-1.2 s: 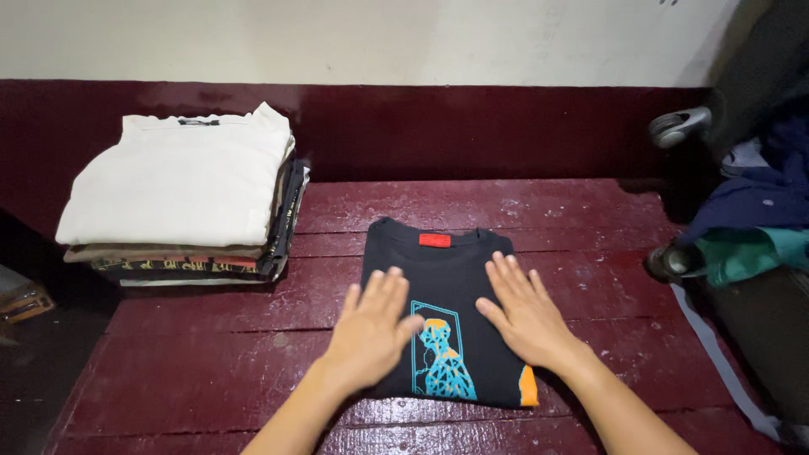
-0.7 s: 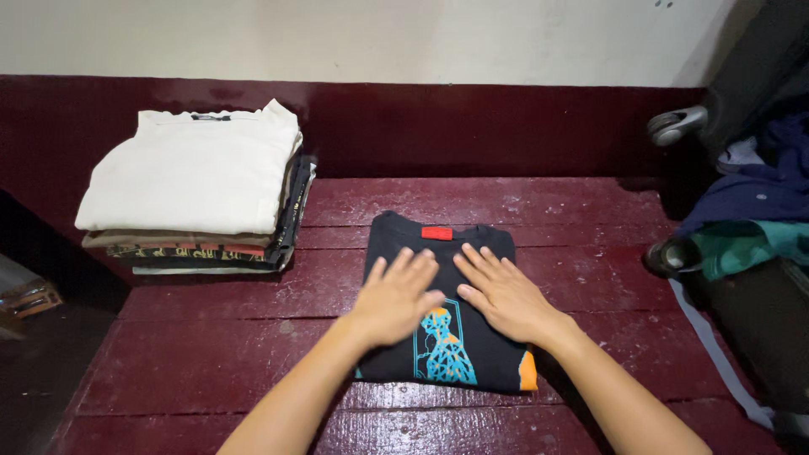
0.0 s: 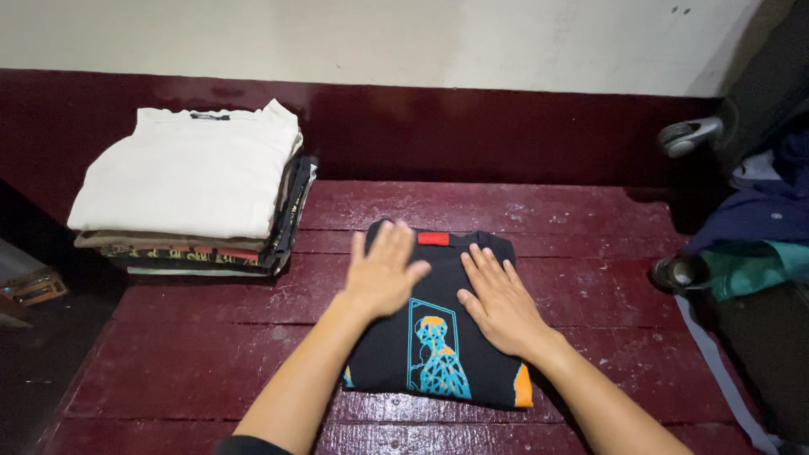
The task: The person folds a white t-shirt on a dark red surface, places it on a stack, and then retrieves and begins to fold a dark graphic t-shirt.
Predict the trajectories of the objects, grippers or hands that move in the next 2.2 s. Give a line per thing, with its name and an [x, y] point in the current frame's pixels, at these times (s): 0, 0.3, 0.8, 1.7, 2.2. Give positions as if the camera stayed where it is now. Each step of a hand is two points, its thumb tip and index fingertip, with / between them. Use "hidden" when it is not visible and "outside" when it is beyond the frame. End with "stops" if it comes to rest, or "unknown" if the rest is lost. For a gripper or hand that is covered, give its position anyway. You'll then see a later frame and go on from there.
left hand: [427, 264]/[409, 224] [470, 335]/[466, 282] [459, 357]/[454, 299] [423, 312]/[409, 273] [427, 313]/[416, 265]
right hand: [462, 296]/[467, 254] [464, 298]/[465, 255] [465, 295]/[468, 250] [441, 326]/[450, 270] [416, 364]/[434, 304]

